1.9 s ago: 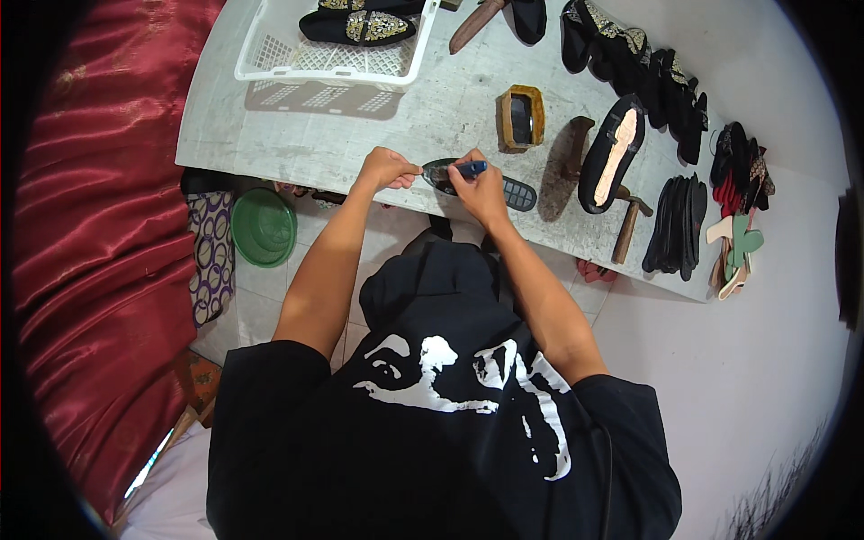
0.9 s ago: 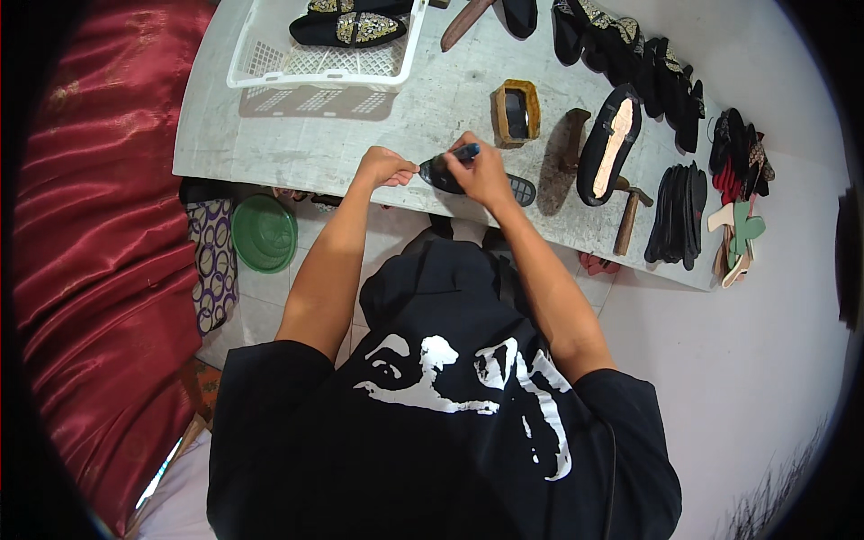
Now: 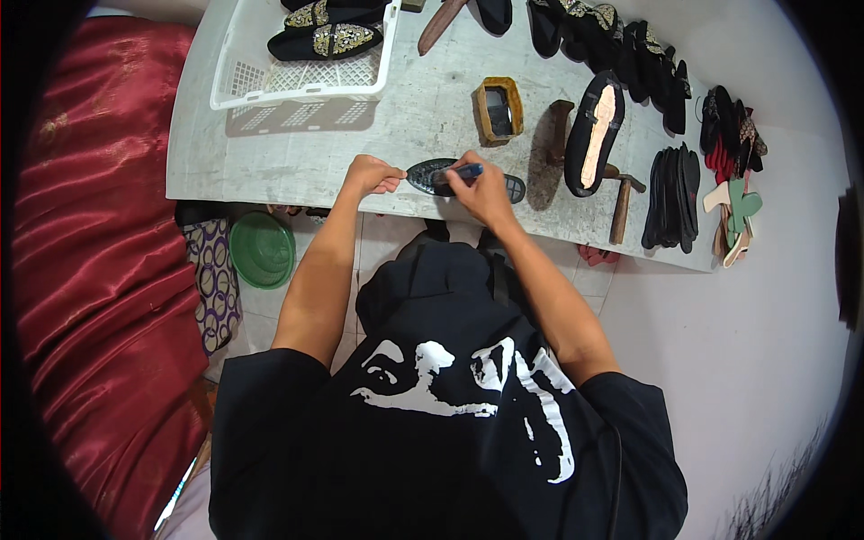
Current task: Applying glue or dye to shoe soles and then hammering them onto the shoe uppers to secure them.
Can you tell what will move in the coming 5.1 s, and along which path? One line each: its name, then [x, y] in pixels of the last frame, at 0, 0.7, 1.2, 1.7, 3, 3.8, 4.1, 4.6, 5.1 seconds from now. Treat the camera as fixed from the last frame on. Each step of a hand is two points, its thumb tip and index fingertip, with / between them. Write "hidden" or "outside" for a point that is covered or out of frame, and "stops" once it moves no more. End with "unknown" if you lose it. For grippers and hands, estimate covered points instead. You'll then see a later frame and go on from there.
blue-handled brush: [459, 174] [491, 180] [514, 196] [537, 207] [537, 182] [521, 182] [547, 200] [537, 211] [527, 127]
right hand: [454, 174]/[463, 171] [477, 179]/[486, 179] [503, 192]/[510, 194] [529, 200]/[534, 204] [524, 174]/[531, 181] [512, 174]/[520, 181] [539, 193]/[546, 199] [532, 205]/[541, 207] [517, 126]/[526, 126]

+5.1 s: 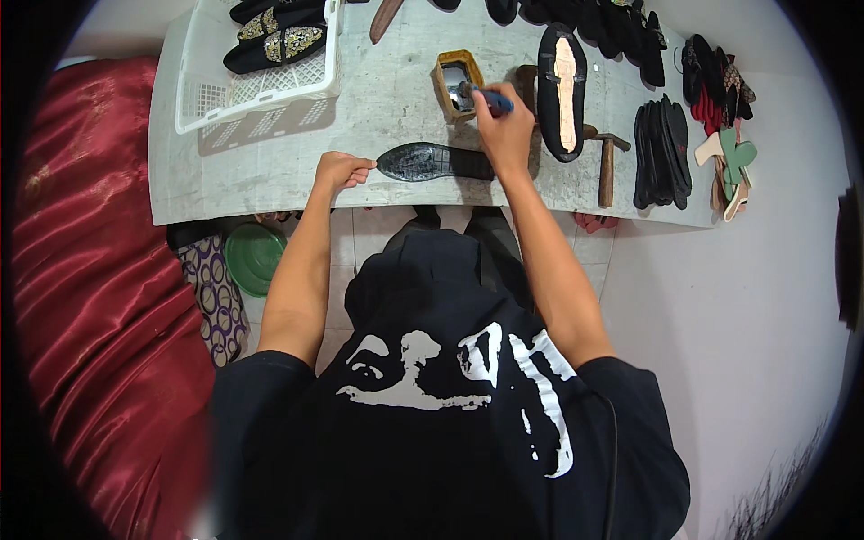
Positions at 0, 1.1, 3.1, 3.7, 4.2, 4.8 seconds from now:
blue-handled brush: [487, 97] [452, 153] [446, 159] [458, 152] [459, 146] [504, 180]
right hand: [476, 98]/[486, 96] [442, 153]/[452, 151] [447, 155]/[458, 154] [446, 156]/[457, 157] [452, 147]/[462, 150] [498, 174]/[508, 178]

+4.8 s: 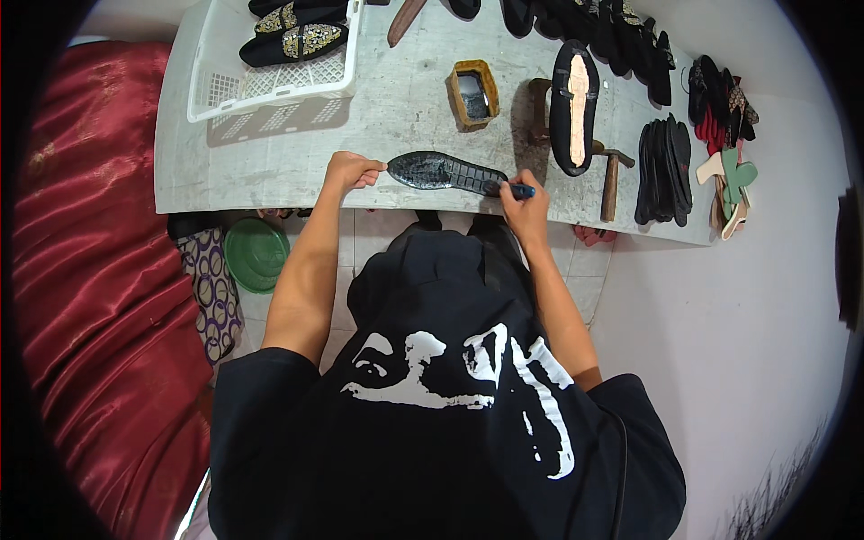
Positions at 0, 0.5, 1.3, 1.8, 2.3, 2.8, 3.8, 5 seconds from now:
blue-handled brush: [513, 190] [453, 174] [497, 112] stops
black rubber sole: [450, 173] [444, 173] [450, 176] [450, 176] [446, 185] [559, 178] [566, 107] [567, 113]
left hand: [386, 167]/[374, 171] [382, 167]/[372, 171] [452, 131]/[448, 111] [411, 154]/[413, 139] [384, 186]/[385, 171] [418, 154]/[417, 137] [570, 40]/[569, 38] [569, 53]/[569, 50]
right hand: [508, 184]/[516, 189] [447, 175]/[457, 171] [490, 109]/[492, 106] [496, 165]/[514, 145] [497, 207]/[497, 174] [612, 220]/[628, 190] [566, 176]/[566, 181] [544, 163]/[575, 157]

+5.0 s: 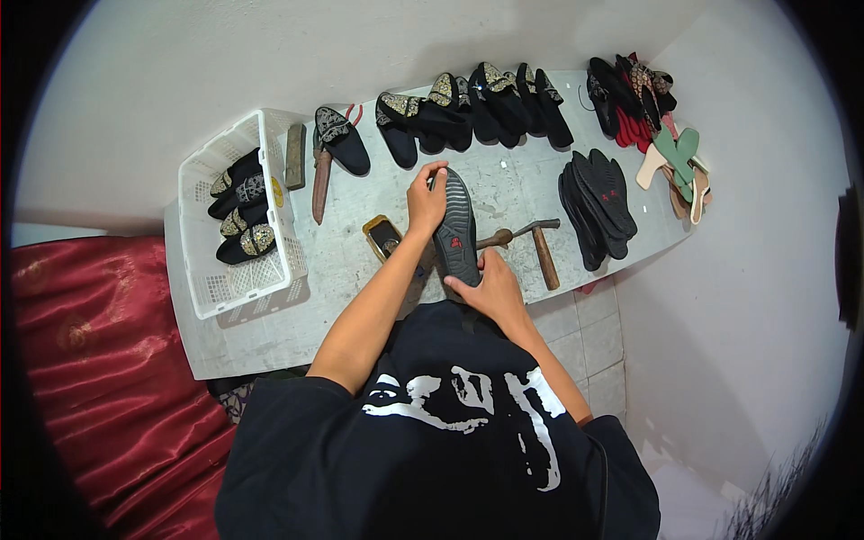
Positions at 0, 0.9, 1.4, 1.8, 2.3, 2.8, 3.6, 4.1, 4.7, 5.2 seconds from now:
black rubber sole: [456, 229] [454, 249] stops
black shoe upper with tan underside: [454, 232] [458, 253] stops
wooden-handled hammer: [541, 248] [541, 248] [541, 248] [536, 248] [534, 186] [485, 198] [483, 186] [489, 194] [490, 205] [518, 205]
left hand: [441, 171]/[443, 165] [466, 212]/[437, 185] [460, 212]/[432, 186] [462, 211]/[431, 184] [463, 215]/[434, 187] [466, 215]/[435, 188] [467, 216]/[435, 188] [468, 216]/[437, 186] [473, 230]/[437, 185] [469, 229]/[436, 184]
right hand: [454, 281]/[481, 260] [452, 275]/[464, 256] [473, 263]/[480, 243] [533, 253]/[543, 235] [523, 190]/[519, 185] [484, 197]/[485, 193] [479, 192]/[482, 191] [489, 194]/[492, 197] [481, 214]/[485, 200] [499, 224]/[499, 203]

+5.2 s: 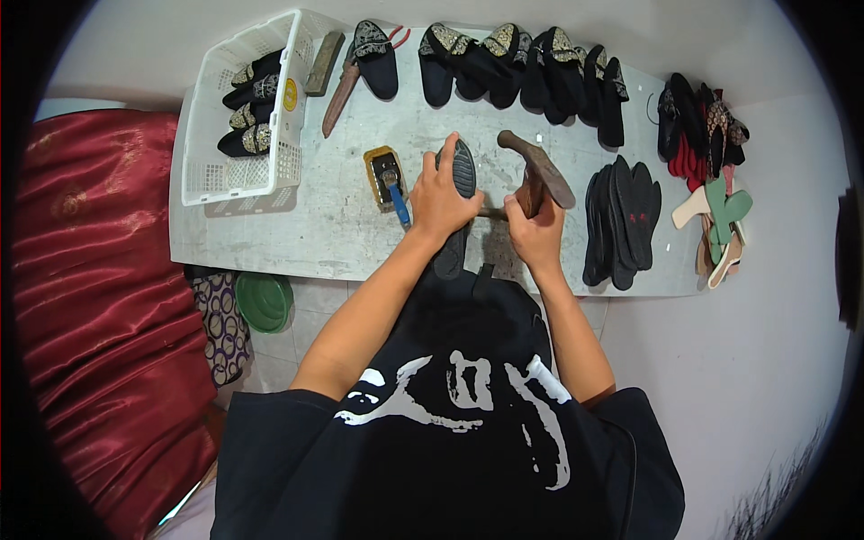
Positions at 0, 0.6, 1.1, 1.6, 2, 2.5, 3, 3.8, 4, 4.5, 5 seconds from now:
wooden-handled hammer: [532, 188] [515, 213] [501, 219] [498, 221] [503, 207] [504, 181] [521, 163] [497, 171] [485, 174] [487, 204] [486, 229]
right hand: [505, 201]/[514, 177] [491, 227]/[498, 203] [491, 229]/[496, 214] [490, 231]/[492, 214] [491, 225]/[495, 208] [492, 194]/[497, 195] [507, 160]/[505, 171] [496, 165]/[490, 176] [482, 174]/[482, 175] [482, 211]/[484, 193] [478, 228]/[487, 223]

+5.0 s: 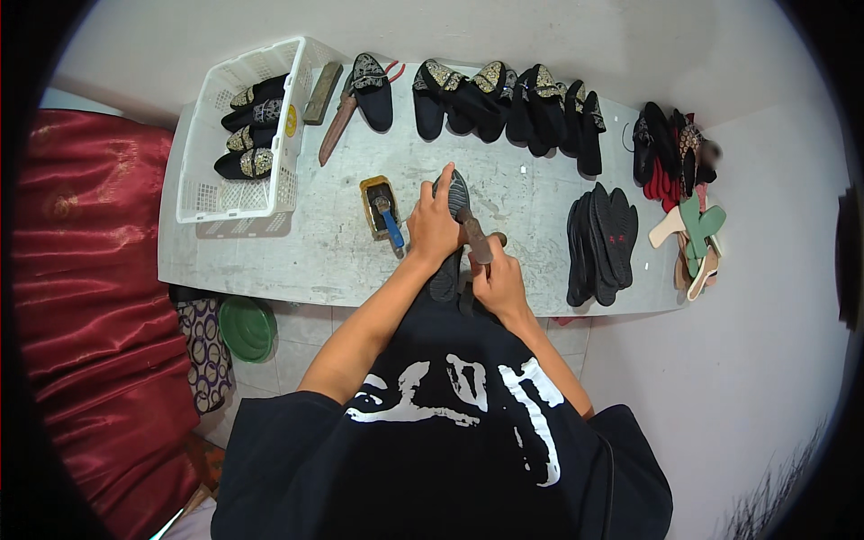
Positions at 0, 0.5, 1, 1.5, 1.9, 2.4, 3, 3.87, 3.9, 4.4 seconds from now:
wooden-handled hammer: [482, 251] [474, 220] [477, 207] [471, 195] [477, 193] [482, 199] [465, 212] [453, 229] [453, 230] [468, 192]
left hand: [471, 222]/[451, 164] [463, 218]/[451, 164] [469, 224]/[436, 174] [468, 236]/[427, 186] [448, 240]/[452, 246] stops
right hand: [473, 251]/[481, 247] [470, 226]/[477, 224] [469, 212]/[479, 213] [464, 203]/[476, 206] [473, 201]/[483, 201] [471, 206]/[479, 208] [458, 222]/[471, 224] [450, 241]/[463, 242] [448, 239]/[462, 241] [457, 204]/[468, 212]

